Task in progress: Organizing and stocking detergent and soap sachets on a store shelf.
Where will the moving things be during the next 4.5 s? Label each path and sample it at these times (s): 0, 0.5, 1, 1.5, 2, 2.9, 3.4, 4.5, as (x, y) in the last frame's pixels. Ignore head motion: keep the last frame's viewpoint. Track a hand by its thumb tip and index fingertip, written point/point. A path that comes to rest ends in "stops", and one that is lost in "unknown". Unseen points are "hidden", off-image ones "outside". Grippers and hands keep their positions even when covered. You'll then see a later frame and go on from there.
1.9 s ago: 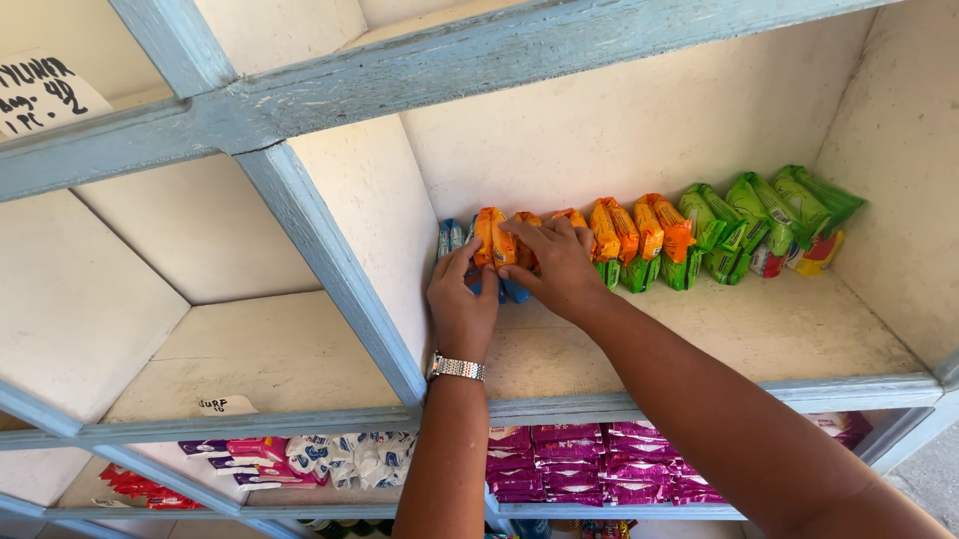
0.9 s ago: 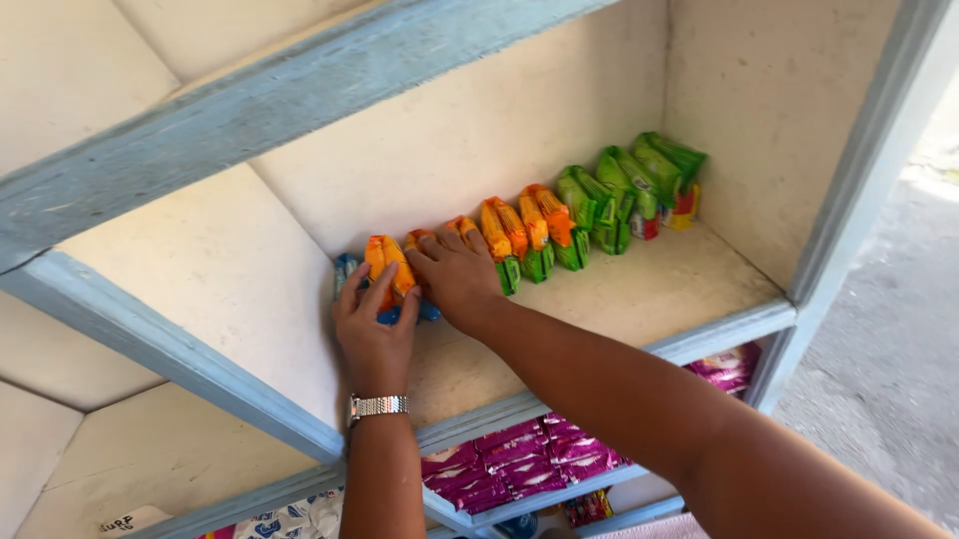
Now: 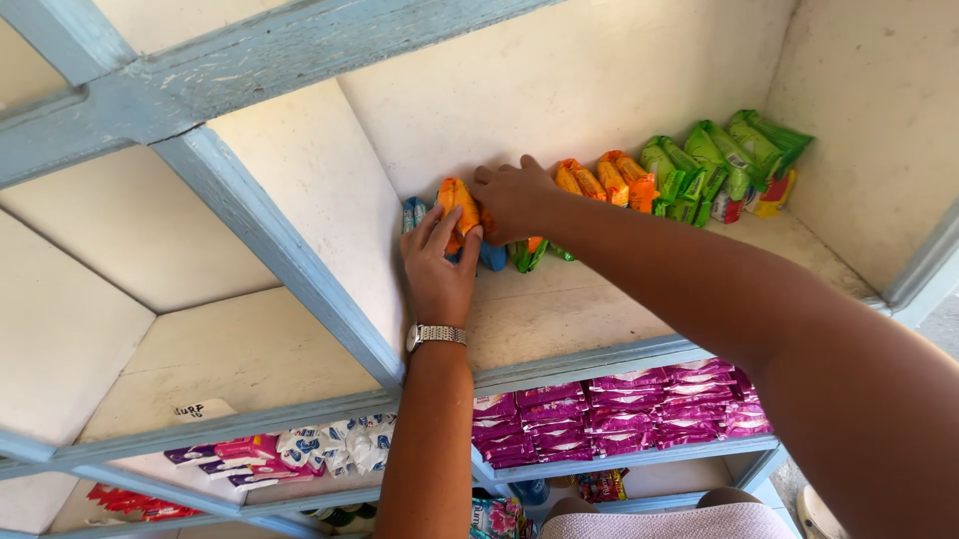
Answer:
left hand: (475, 233)/(458, 210) (470, 233)/(457, 206) (469, 232)/(463, 205) (491, 248)/(481, 213) (513, 240)/(498, 209) (535, 250)/(515, 198) (540, 259)/(521, 194) (511, 326)/(490, 291)
right hand: (493, 247)/(476, 190) (488, 245)/(480, 193) (499, 246)/(477, 208) (541, 250)/(519, 206) (533, 240)/(522, 202) (585, 245)/(576, 161) (585, 233)/(577, 167) (653, 310)/(650, 279)

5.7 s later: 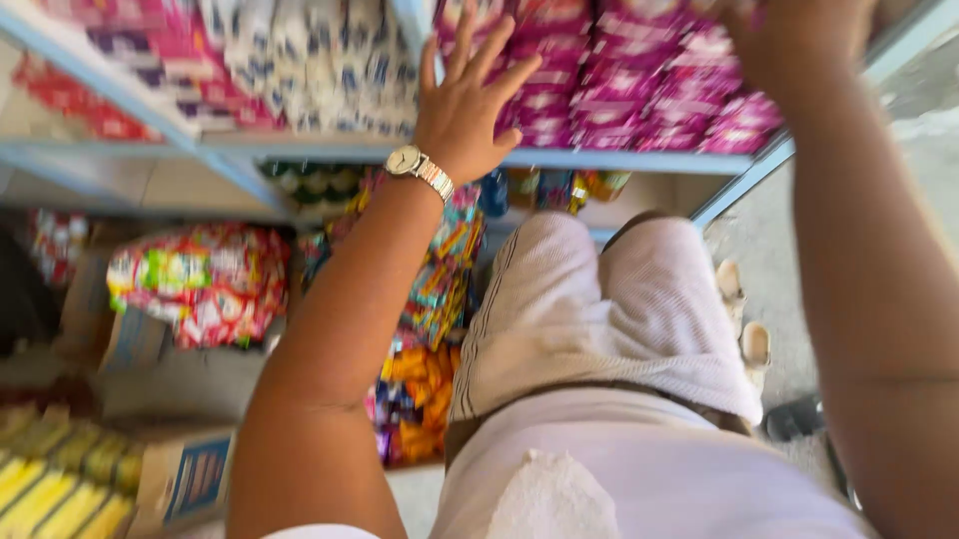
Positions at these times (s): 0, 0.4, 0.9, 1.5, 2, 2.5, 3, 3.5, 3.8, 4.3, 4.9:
left hand: (507, 135)/(528, 48) (385, 317)/(386, 294) (429, 398)/(420, 381) (468, 381)/(451, 341) (454, 396)/(456, 380) (469, 403)/(451, 380) (445, 392)/(441, 378) (409, 370)/(392, 354) (390, 360)/(381, 354) (452, 425)/(405, 396) (455, 429)/(424, 410)
right hand: (726, 14)/(756, 16) (609, 176)/(623, 110) (599, 203)/(598, 184) (592, 207)/(590, 189) (585, 203)/(585, 184) (584, 204)/(584, 186) (587, 201)/(588, 182) (587, 204)/(589, 185) (587, 205)/(588, 186) (586, 204)/(586, 186) (583, 208)/(582, 193)

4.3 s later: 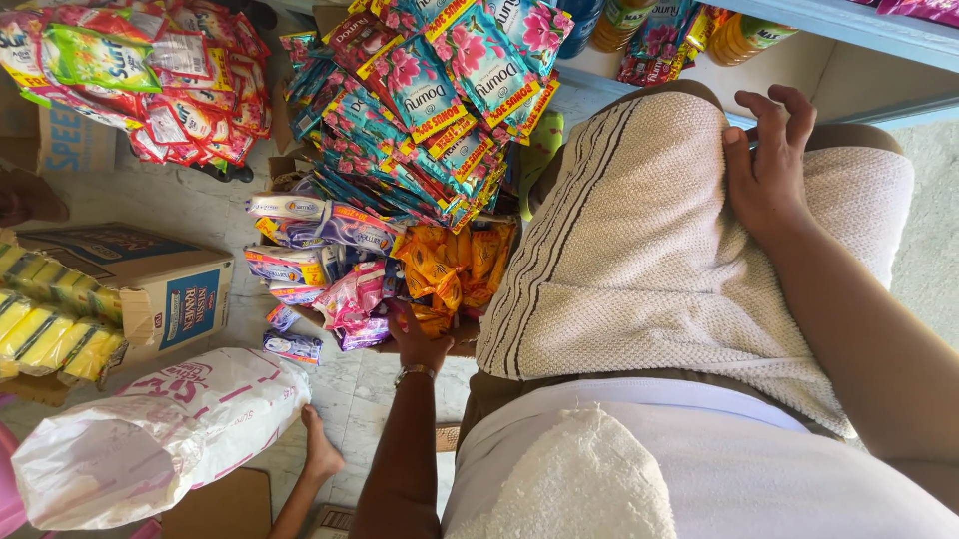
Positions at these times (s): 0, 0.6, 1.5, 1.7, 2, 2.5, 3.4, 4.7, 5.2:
orange soap sachet pair: (430, 319) (434, 325) (412, 330) (405, 317) (402, 311) (449, 239) outside hidden hidden
left hand: (452, 339)/(404, 299) (454, 343)/(422, 315) (411, 334)/(396, 311) (395, 318)/(372, 290) (393, 300)/(372, 284) (412, 219)/(407, 205) (726, 204)/(749, 149) unknown
right hand: (732, 131)/(744, 103) (725, 136)/(733, 112) (737, 149)/(743, 121) (736, 155)/(742, 127) (744, 157)/(749, 130) (745, 161)/(749, 133) (777, 313)/(797, 214) unknown

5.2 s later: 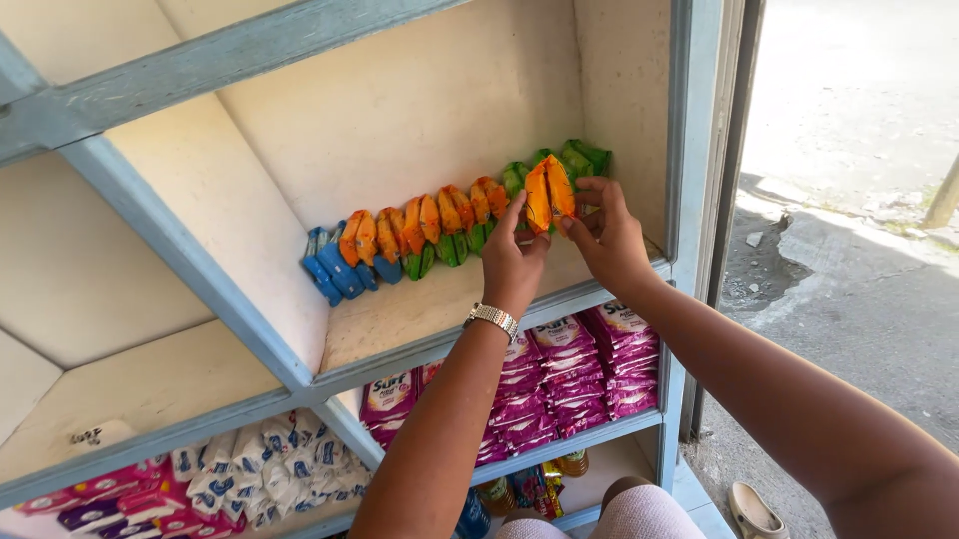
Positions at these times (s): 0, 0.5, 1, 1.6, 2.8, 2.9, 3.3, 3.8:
orange soap sachet pair: (548, 193) (565, 153) (556, 167) (545, 171) (542, 177) (542, 177) (547, 178) (551, 175)
left hand: (548, 237)/(523, 190) (557, 192)/(542, 153) (551, 197)/(542, 171) (553, 185)/(528, 173) (551, 197)/(535, 174) (547, 198)/(534, 175) (546, 200)/(535, 173) (548, 207)/(536, 171)
right hand: (564, 220)/(581, 183) (578, 175)/(587, 165) (577, 199)/(572, 159) (578, 199)/(568, 157) (561, 214)/(547, 175) (562, 215)/(547, 175) (555, 216)/(550, 173) (554, 216)/(555, 168)

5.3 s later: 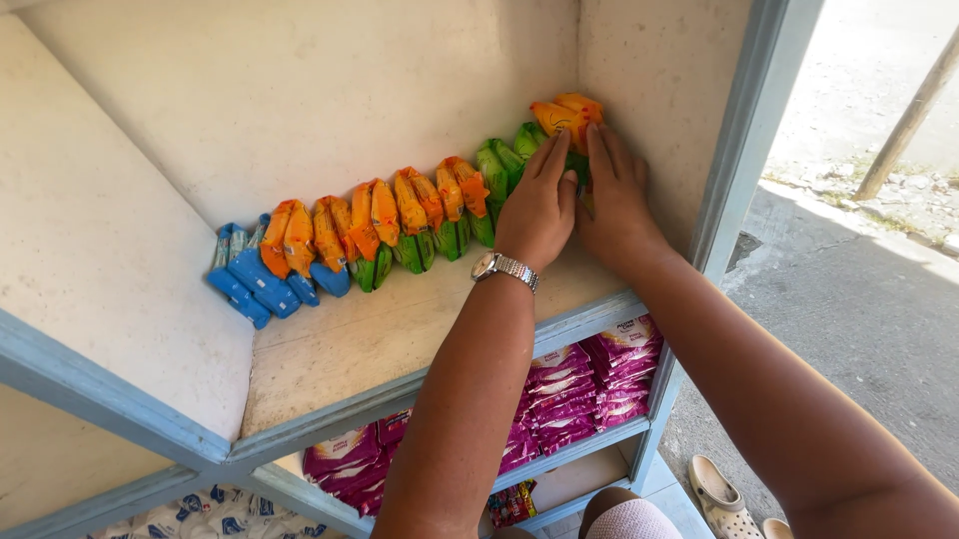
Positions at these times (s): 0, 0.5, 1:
orange soap sachet pair: (568, 118) (568, 118) (612, 120)
left hand: (571, 173)/(565, 132) (572, 174)/(564, 126) (599, 169)/(598, 105)
right hand: (578, 196)/(594, 128) (583, 199)/(589, 126) (621, 176)/(642, 100)

